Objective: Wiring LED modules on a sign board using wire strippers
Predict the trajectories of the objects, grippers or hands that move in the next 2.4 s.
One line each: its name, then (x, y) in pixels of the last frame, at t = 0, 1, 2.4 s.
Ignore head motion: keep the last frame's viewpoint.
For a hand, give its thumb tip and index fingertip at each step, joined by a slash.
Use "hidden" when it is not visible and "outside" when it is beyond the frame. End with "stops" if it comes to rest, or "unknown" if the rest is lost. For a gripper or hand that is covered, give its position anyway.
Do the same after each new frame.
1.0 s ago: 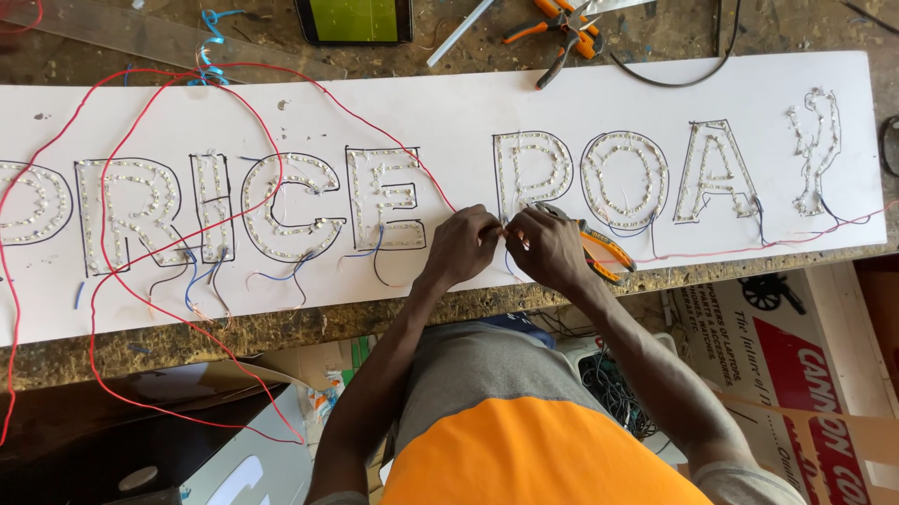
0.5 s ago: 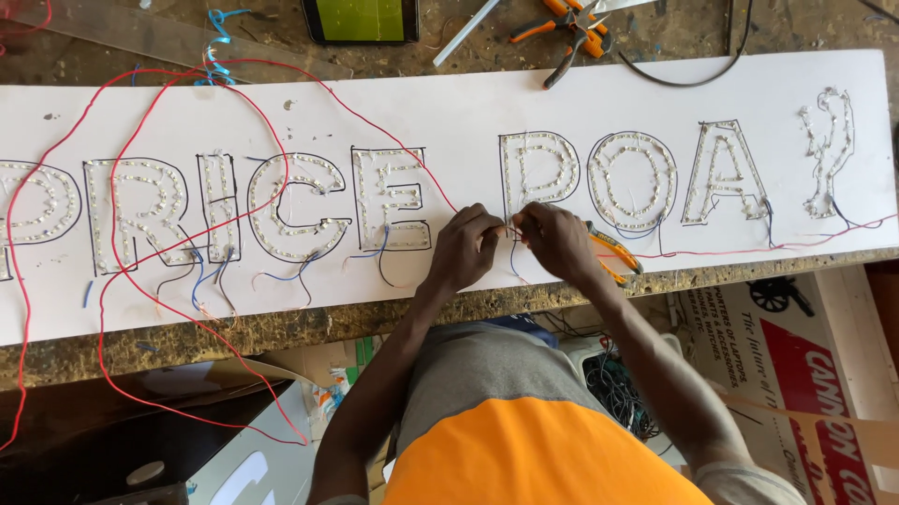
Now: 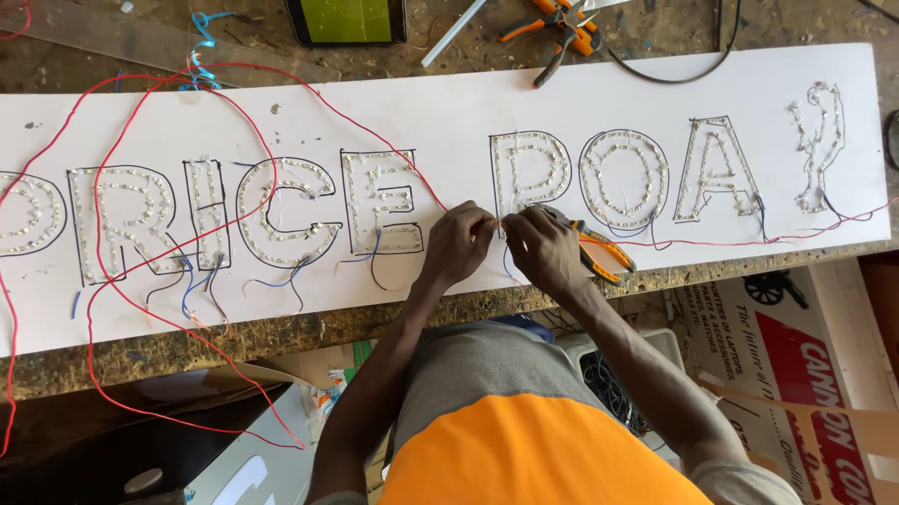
orange and black handled pliers: (589, 244) (570, 230) (490, 232)
long red wire: (414, 168) (356, 188) (334, 201)
left hand: (494, 222)/(494, 231) (444, 228)/(433, 235) (435, 246)/(427, 252)
right hand: (508, 223)/(504, 229) (546, 228)/(553, 209) (501, 252)/(484, 220)

